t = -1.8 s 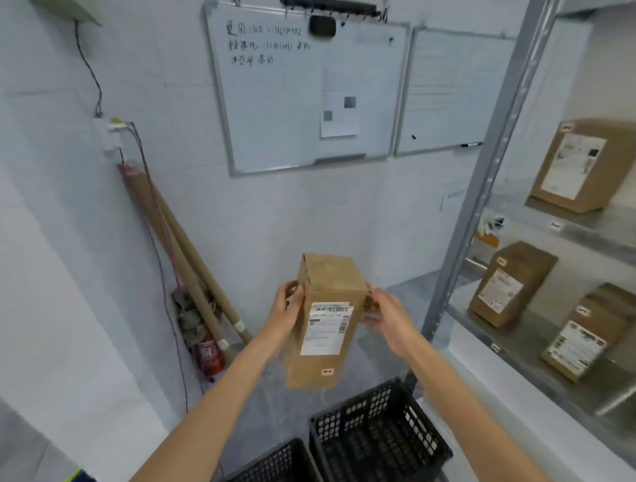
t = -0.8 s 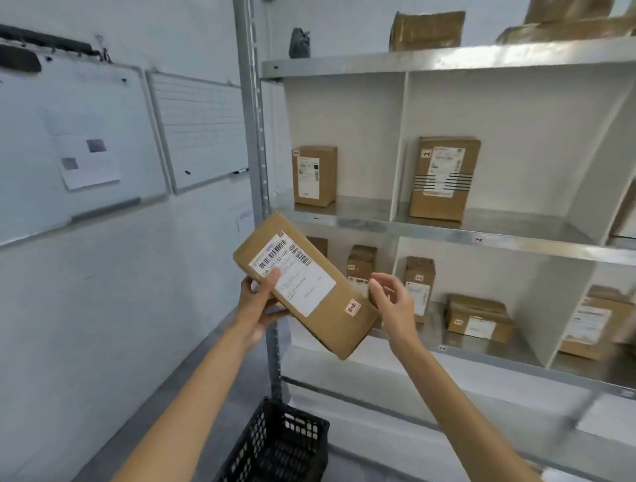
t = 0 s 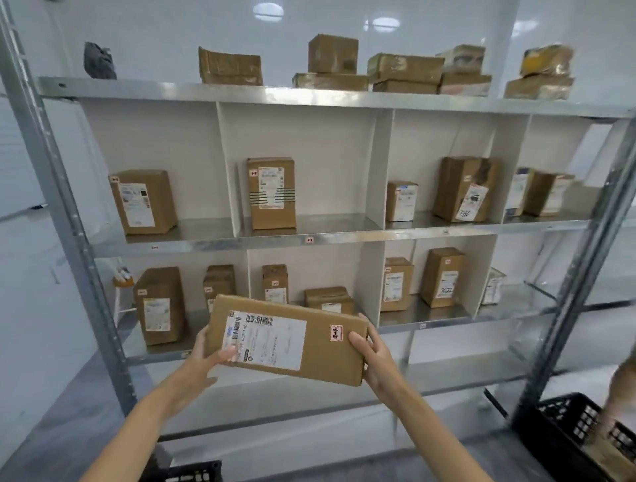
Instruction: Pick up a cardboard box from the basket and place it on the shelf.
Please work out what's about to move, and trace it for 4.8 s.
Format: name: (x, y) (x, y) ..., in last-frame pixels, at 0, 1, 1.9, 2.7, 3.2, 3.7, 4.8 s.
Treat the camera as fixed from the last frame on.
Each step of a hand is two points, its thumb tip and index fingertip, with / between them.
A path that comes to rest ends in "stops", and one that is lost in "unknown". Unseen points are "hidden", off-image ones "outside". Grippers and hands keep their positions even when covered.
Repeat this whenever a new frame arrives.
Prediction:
tall narrow cardboard box: (288, 340) (420, 324) (426, 251) (355, 182) (343, 185) (345, 184) (365, 189)
left hand: (239, 353)/(225, 325) (392, 363)/(374, 353) (413, 290)/(391, 263) (342, 196)/(332, 192) (335, 203)/(326, 199) (335, 201)/(326, 200) (316, 222)/(318, 217)
right hand: (345, 336)/(354, 315) (443, 325)/(441, 308) (439, 248)/(432, 239) (358, 193)/(364, 180) (350, 196)/(352, 184) (350, 194)/(351, 185) (380, 220)/(373, 214)

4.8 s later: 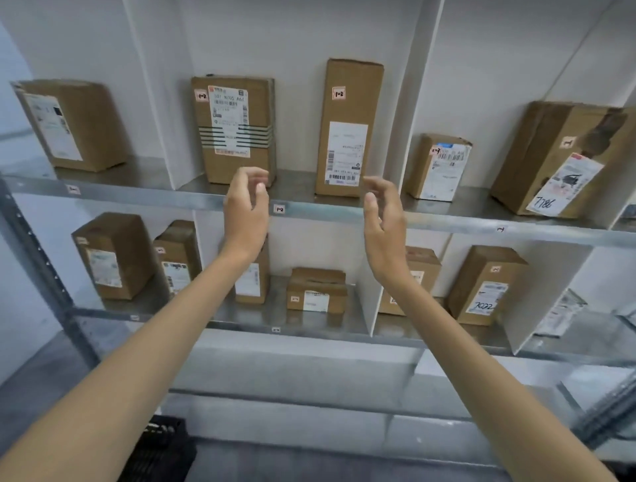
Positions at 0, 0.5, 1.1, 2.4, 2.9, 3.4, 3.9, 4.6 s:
left hand: (259, 182)/(266, 174) (85, 334)/(100, 312) unknown
right hand: (370, 196)/(365, 182) (279, 305)/(262, 297) outside outside outside outside outside outside

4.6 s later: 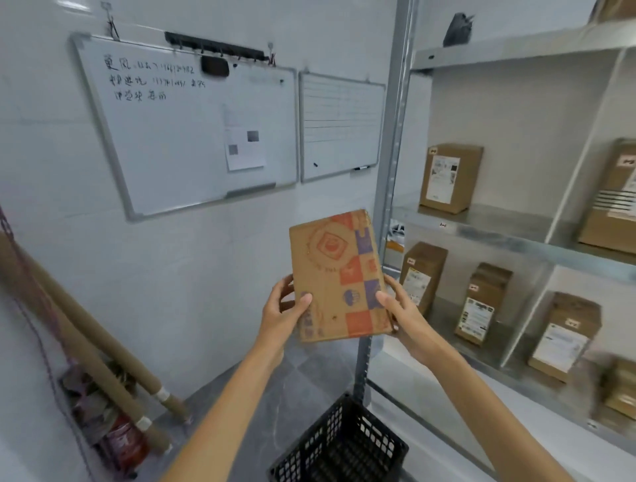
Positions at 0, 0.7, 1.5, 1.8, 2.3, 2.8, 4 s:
cardboard box with red and blue print: (340, 276) (423, 296) (480, 306) (466, 302) (481, 318) (473, 325) (505, 184)
left hand: (314, 294)/(297, 276) (397, 305)/(388, 289) (449, 321)/(426, 276) (457, 329)/(422, 281) (472, 342)/(427, 282) (455, 337)/(425, 307) (487, 197)/(472, 186)
right hand: (370, 288)/(378, 273) (447, 304)/(475, 291) (546, 330)/(494, 308) (540, 318)/(524, 306) (553, 321)/(546, 299) (549, 335)/(536, 327) (516, 200)/(554, 176)

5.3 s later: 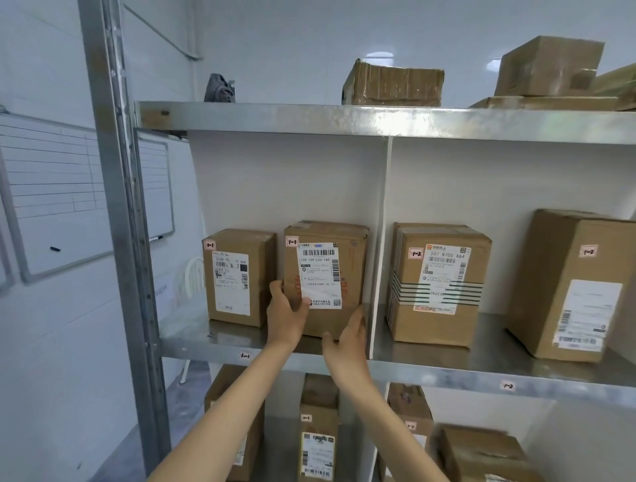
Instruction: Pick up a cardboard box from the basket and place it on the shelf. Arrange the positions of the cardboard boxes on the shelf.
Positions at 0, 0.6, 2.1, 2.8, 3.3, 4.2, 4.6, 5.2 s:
left hand: (308, 299)/(287, 281) (298, 317)/(289, 286) (220, 308)/(204, 280) (260, 309)/(246, 280) (493, 339)/(495, 299) (581, 351)/(549, 303) (597, 336)/(586, 303) outside
right hand: (324, 334)/(361, 300) (329, 334)/(357, 297) (246, 318)/(262, 280) (283, 315)/(286, 283) (584, 344)/(567, 313) (594, 351)/(597, 314) outside outside

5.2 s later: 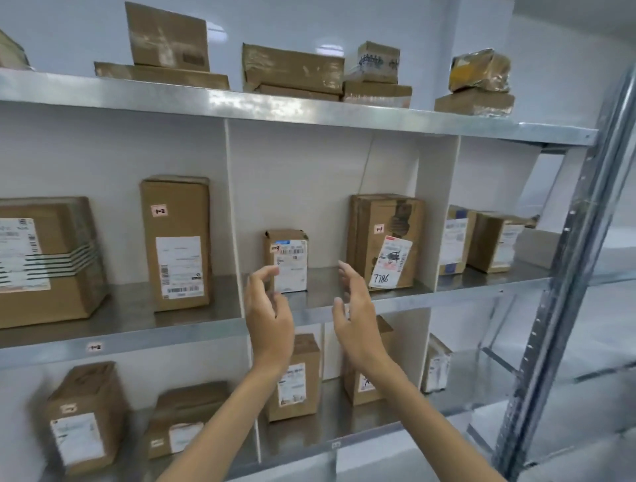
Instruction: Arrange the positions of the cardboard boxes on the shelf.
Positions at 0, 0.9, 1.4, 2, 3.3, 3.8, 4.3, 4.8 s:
left hand: (277, 291)/(279, 268) (372, 275)/(361, 252) (368, 262)/(363, 241) (496, 249)/(503, 237) (508, 267)/(498, 242) (481, 323)/(485, 303) (449, 368)/(439, 356) (453, 363)/(450, 353)
right hand: (335, 300)/(337, 262) (407, 286)/(408, 263) (408, 280)/(417, 252) (518, 243)/(509, 231) (531, 262)/(535, 240) (505, 328)/(497, 310) (457, 361)/(445, 355) (464, 361)/(457, 344)

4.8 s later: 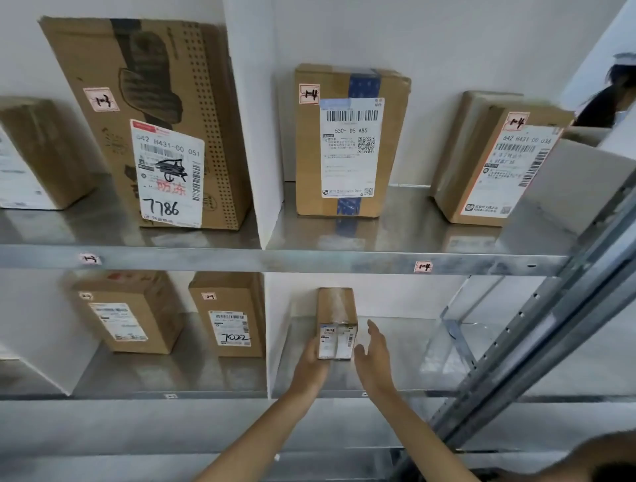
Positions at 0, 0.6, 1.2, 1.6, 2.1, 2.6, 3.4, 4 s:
left hand: (335, 350)/(336, 337) (245, 379)/(255, 376) (111, 341)/(122, 332) (73, 316)/(77, 288) (64, 326)/(62, 301) outside outside outside
right hand: (362, 348)/(370, 321) (269, 385)/(258, 365) (173, 340)/(158, 329) (134, 316)/(140, 287) (137, 316)/(158, 289) outside outside outside/(5, 320)

